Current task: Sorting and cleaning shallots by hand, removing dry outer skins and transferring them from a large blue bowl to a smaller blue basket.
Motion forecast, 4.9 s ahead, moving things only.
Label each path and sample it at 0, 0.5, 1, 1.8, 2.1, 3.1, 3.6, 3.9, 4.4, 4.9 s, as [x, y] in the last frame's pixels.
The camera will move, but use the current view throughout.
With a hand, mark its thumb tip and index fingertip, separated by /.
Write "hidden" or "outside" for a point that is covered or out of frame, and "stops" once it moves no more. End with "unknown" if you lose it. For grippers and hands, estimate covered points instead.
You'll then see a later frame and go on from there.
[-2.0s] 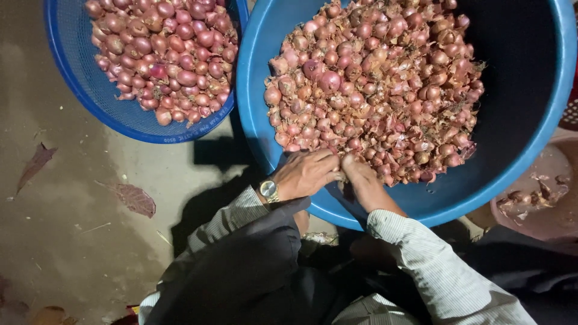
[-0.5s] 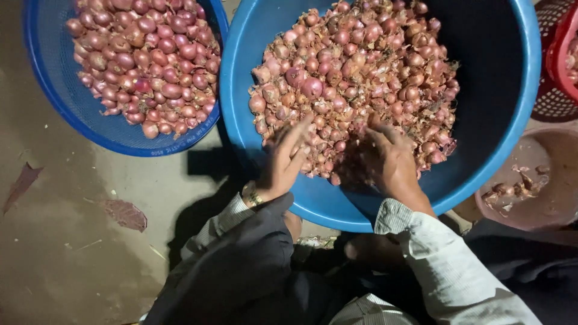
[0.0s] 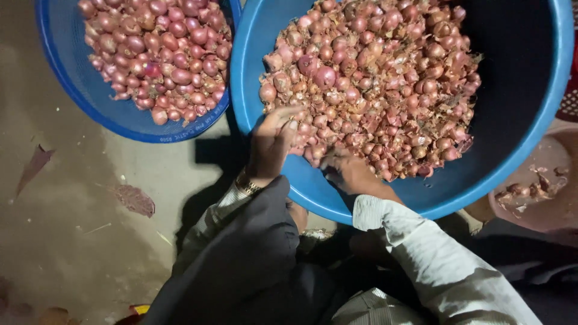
small reddish shallot: hidden hidden hidden hidden [328, 161] [330, 177] [338, 171] [341, 169] stops
left hand: [294, 125]/[302, 109] [311, 130]/[318, 124] [238, 101]/[238, 89] [335, 165]/[338, 146] [310, 132]/[323, 150] [324, 149]/[334, 147] [335, 158]/[335, 141] [333, 157]/[332, 137] [340, 166]/[331, 145] [337, 166]/[332, 140]
right hand: [324, 175]/[324, 165] [314, 176]/[313, 155] [318, 163]/[323, 153] [339, 147]/[332, 158] [333, 147]/[326, 143] [338, 152]/[324, 147] [339, 145]/[337, 155] [346, 138]/[344, 149] [342, 133]/[340, 141] [340, 143]/[336, 155]

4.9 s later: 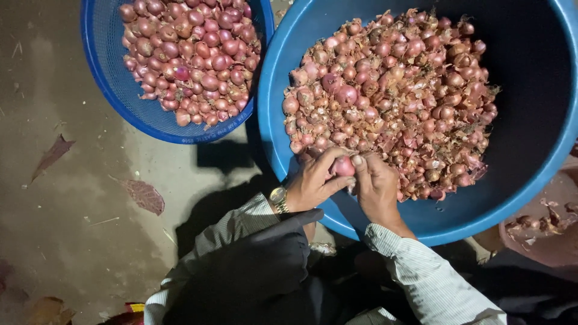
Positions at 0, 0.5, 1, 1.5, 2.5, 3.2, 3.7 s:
pink shallot: [344, 167] [338, 163] [333, 159] [328, 156] [323, 169] hidden hidden
small reddish shallot: [351, 180] [350, 179] [341, 170] [332, 170] [342, 163] hidden hidden
left hand: [351, 180]/[349, 155] [331, 151]/[336, 156] [348, 169]/[342, 183] [325, 139]/[329, 143] [342, 167]/[342, 160] [330, 156]/[330, 159] [334, 160]/[340, 160]
right hand: [355, 158]/[350, 170] [363, 162]/[358, 180] [345, 161]/[347, 167] [327, 176]/[342, 153] [341, 176]/[346, 157] outside [330, 186]/[335, 187]

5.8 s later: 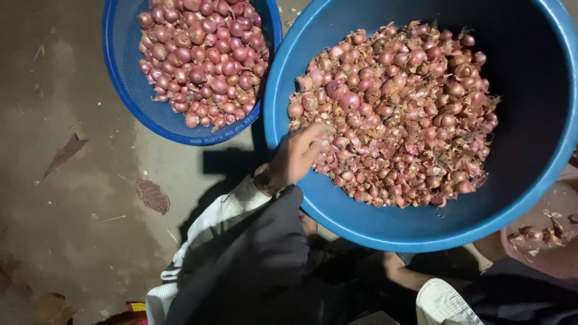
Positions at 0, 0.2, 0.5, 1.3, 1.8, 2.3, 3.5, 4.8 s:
small pink shallot: hidden hidden hidden hidden hidden [363, 193] [332, 154] hidden
left hand: [328, 142]/[338, 129] [335, 147]/[350, 152] [357, 197]/[373, 189] [369, 201]/[385, 185] [371, 189]/[379, 157] [364, 199]/[365, 187] [328, 159]/[331, 144] [336, 166]/[343, 150]

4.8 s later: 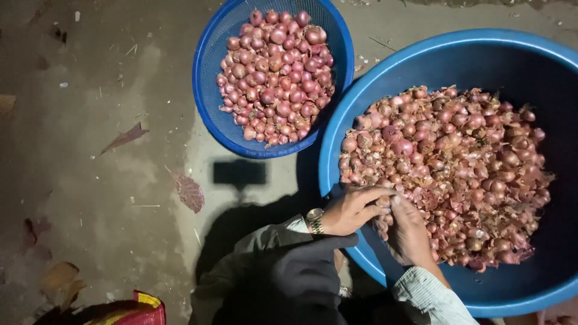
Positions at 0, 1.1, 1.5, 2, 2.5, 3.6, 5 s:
left hand: [384, 208]/[394, 194] [361, 132]/[347, 90] [393, 212]/[398, 196] [388, 217]/[407, 196] [400, 220]/[404, 199] [359, 180]/[363, 180] [260, 214]/[272, 189]
right hand: [398, 197]/[385, 194] [400, 200]/[387, 184] [403, 198]/[388, 211] [389, 204]/[385, 197] [403, 201]/[388, 213] [418, 208]/[416, 225] [469, 206]/[465, 179]

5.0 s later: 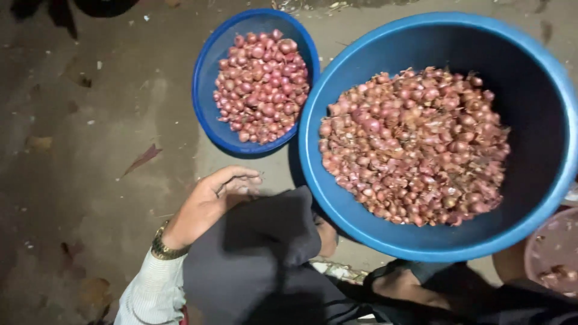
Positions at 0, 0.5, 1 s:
left hand: [249, 189]/[261, 169] [249, 173]/[263, 160] [268, 162]/[282, 150]

